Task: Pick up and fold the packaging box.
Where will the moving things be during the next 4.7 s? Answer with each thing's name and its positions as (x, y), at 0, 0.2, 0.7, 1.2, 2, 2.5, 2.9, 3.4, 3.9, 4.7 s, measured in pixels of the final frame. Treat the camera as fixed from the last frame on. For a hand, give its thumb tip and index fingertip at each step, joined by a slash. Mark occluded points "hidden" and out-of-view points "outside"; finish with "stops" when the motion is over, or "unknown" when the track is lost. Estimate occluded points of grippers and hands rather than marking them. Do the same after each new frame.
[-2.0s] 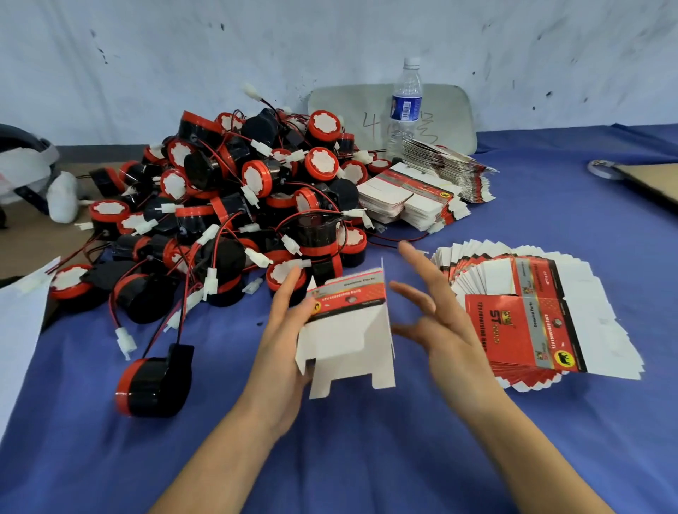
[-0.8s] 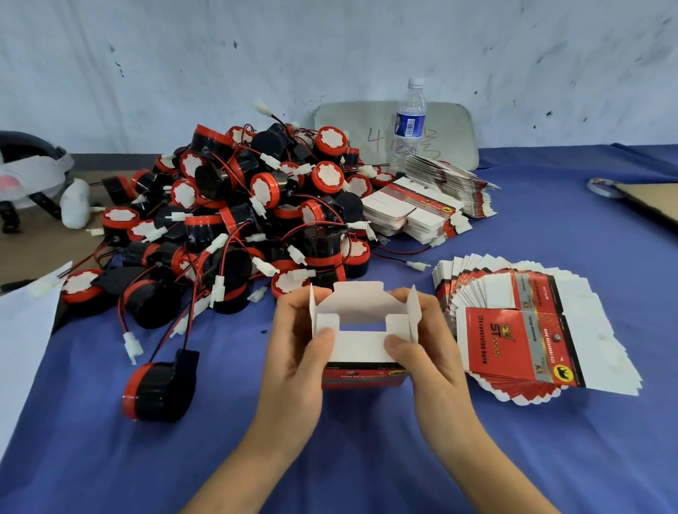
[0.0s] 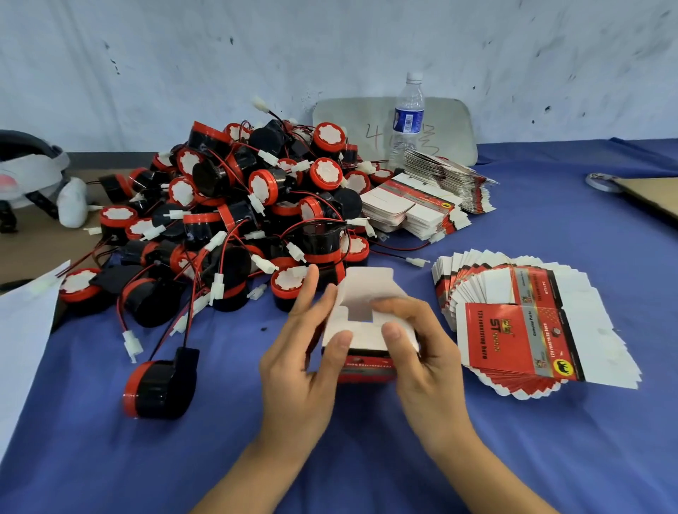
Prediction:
red and white packaging box: (366, 334) (374, 333) (378, 342) (369, 352) (380, 355) (391, 366) (423, 343) (377, 337) (375, 345) (380, 342)
left hand: (346, 320)/(333, 279) (357, 329)/(350, 280) (352, 327)/(358, 310) (316, 319)/(352, 311) (385, 365)/(382, 314) (386, 370)/(395, 311) (354, 337)/(328, 270) (343, 317)/(360, 312) (332, 321)/(357, 322) (336, 332)/(355, 317)
right hand: (383, 322)/(369, 309) (394, 308)/(384, 312) (419, 290)/(370, 314) (412, 313)/(368, 322) (415, 315)/(366, 281) (382, 368)/(394, 307) (421, 341)/(432, 277) (409, 338)/(393, 293) (394, 345)/(381, 301) (416, 341)/(391, 295)

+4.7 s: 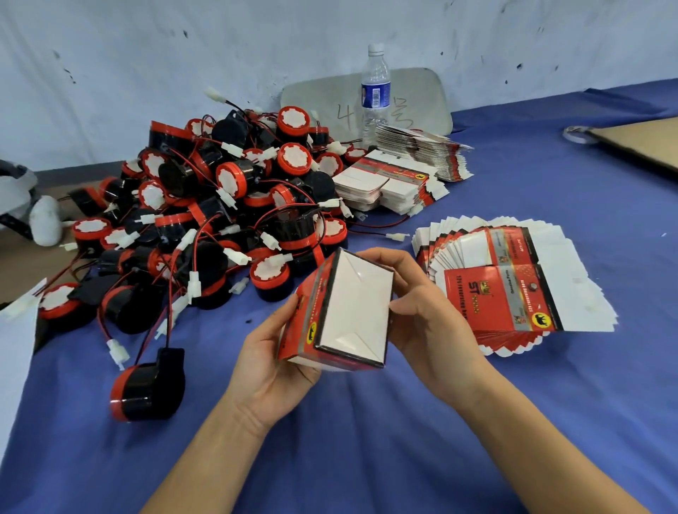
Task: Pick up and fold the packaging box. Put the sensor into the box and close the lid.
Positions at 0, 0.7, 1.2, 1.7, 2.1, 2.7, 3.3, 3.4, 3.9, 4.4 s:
red and white packaging box: (339, 314) (317, 311) (312, 327) (294, 401) (294, 401) (294, 401) (306, 430) (314, 436) (326, 386) (289, 372)
red and black wired sensor: (272, 277) (272, 277) (272, 277) (272, 277) (286, 295) (387, 287) (346, 310) (344, 310) (349, 304) (387, 300)
left hand: (305, 312)/(330, 297) (293, 302)/(315, 317) (293, 310)/(298, 273) (305, 312)/(297, 278) (318, 307)/(284, 275) (295, 354)/(309, 308) (315, 374)/(337, 311) (305, 381)/(334, 316) (305, 332)/(309, 305) (351, 361)/(306, 259)
right hand: (388, 311)/(356, 268) (337, 334)/(341, 261) (371, 343)/(365, 350) (370, 344)/(386, 377) (338, 311)/(337, 276) (364, 286)/(375, 266) (386, 292)/(338, 288) (376, 293)/(339, 284) (346, 310)/(364, 293) (344, 296)/(407, 255)

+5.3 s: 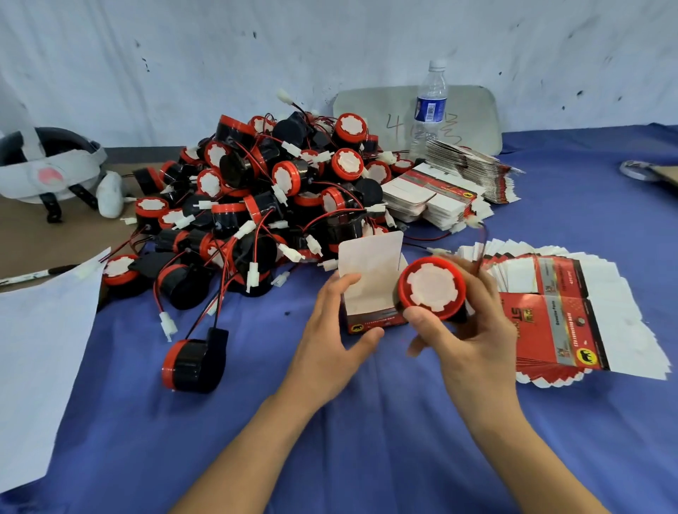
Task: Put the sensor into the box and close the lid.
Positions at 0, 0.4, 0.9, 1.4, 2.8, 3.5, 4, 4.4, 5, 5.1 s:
red and white packaging box: (373, 297) (405, 340) (407, 339) (407, 334) (417, 342) (419, 332) stops
red and black wired sensor: (431, 290) (402, 313) (406, 310) (398, 333) (407, 338) (411, 334) stops
left hand: (380, 328)/(368, 276) (406, 354)/(390, 290) (410, 356)/(387, 296) (405, 351)/(401, 324) (402, 347)/(404, 296) (386, 333)/(399, 310) (398, 345)/(397, 299) (407, 345)/(398, 295) (393, 342)/(415, 318) (389, 342)/(410, 329)
right hand: (397, 310)/(429, 260) (370, 340)/(409, 276) (393, 318)/(406, 282) (403, 319)/(415, 333) (418, 324)/(423, 332) (408, 306)/(383, 301) (404, 319)/(408, 320) (400, 319)/(404, 315) (427, 308)/(424, 306) (430, 306)/(424, 304)

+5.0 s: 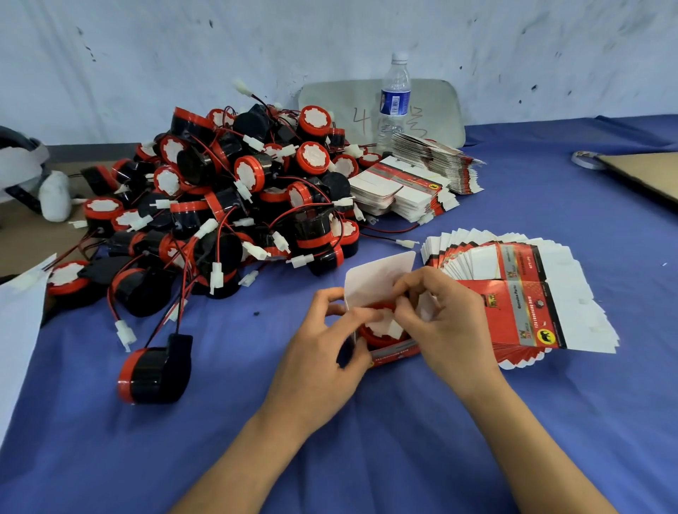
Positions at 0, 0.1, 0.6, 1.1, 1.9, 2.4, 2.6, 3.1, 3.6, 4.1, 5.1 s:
red and black wired sensor: (383, 326) (381, 325) (377, 323) (373, 321) stops
left hand: (364, 336)/(384, 311) (359, 336)/(380, 322) (369, 337)/(371, 336) (384, 340)/(361, 333) (384, 337)/(378, 319) (384, 336)/(377, 321) (384, 336)/(376, 320) (385, 336)/(375, 317) (383, 332)/(371, 316) (383, 332)/(372, 315) (384, 333)/(379, 312)
right hand: (396, 299)/(393, 297) (399, 298)/(393, 295) (408, 300)/(398, 289) (401, 307)/(392, 304) (406, 309)/(373, 269) (381, 320)/(386, 266) (387, 318)/(387, 265) (400, 321)/(386, 287) (394, 307)/(404, 306) (379, 295)/(391, 285) (399, 309)/(391, 313)

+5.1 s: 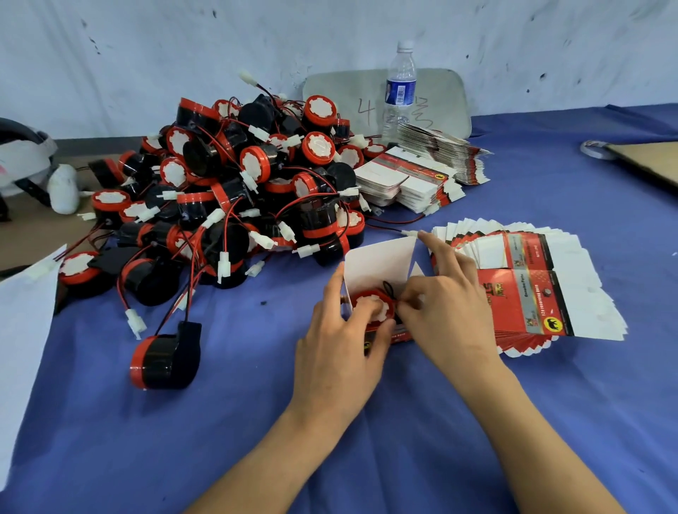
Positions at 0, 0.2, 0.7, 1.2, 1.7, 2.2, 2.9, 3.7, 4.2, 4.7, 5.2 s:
red and white packaging box: (383, 307) (386, 304) (390, 306) (395, 310) (381, 305) (373, 305) (364, 312) (360, 315) (354, 315) (352, 314) (360, 311)
red and black wired sensor: (375, 307) (369, 306) hidden hidden hidden (357, 298) hidden hidden hidden hidden hidden
left hand: (391, 320)/(385, 300) (377, 316)/(383, 276) (384, 276)/(376, 286) (386, 273)/(380, 285) (381, 278)/(376, 288) (352, 293)/(353, 259) (363, 309)/(360, 280) (338, 313)/(346, 310) (335, 312)/(350, 301) (328, 311)/(344, 297) (335, 319)/(346, 304)
right hand: (405, 298)/(397, 302) (399, 300)/(395, 305) (394, 300)/(386, 310) (414, 274)/(418, 267) (393, 279)/(392, 255) (377, 301)/(379, 265) (355, 309)/(351, 281) (355, 321)/(349, 291) (357, 322)/(352, 299) (358, 320)/(352, 299) (366, 339)/(347, 307)

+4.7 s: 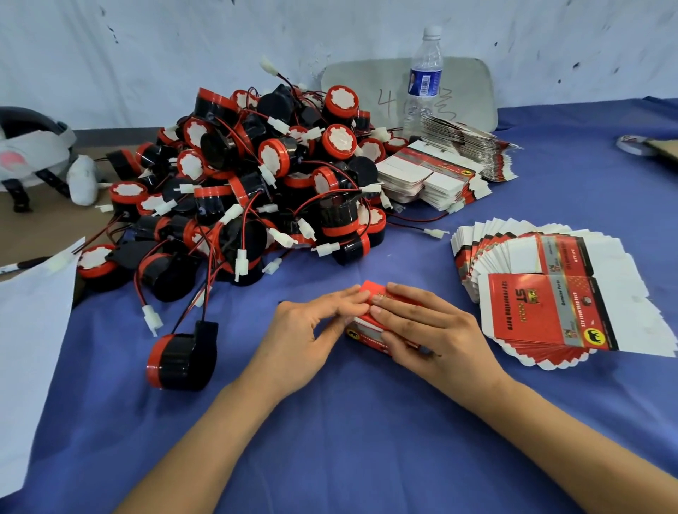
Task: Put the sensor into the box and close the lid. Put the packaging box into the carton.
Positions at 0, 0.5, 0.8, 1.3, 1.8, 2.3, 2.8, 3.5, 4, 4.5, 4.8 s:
red and white packaging box: (374, 318) (383, 316) (384, 317) (386, 321) (388, 337) (437, 338) outside hidden hidden hidden hidden
flat red and white packaging box: (575, 290) (575, 290) (575, 290) (575, 290) (575, 290) (575, 290) (575, 290) (575, 290) (564, 287) (564, 274) (659, 258)
left hand: (349, 314)/(366, 300) (356, 323)/(368, 307) (366, 333)/(370, 283) (361, 324)/(371, 291) (392, 355)/(383, 301) (429, 309)/(424, 298) (390, 298)/(410, 289) (413, 325)/(447, 325) stops
right hand: (381, 325)/(374, 303) (389, 346)/(369, 310) (387, 350)/(384, 292) (365, 327)/(375, 303) (389, 352)/(392, 304) (439, 336)/(446, 309) outside (559, 348)/(544, 286) (567, 325)/(564, 306) (598, 301)/(562, 258) (670, 274)/(638, 229)

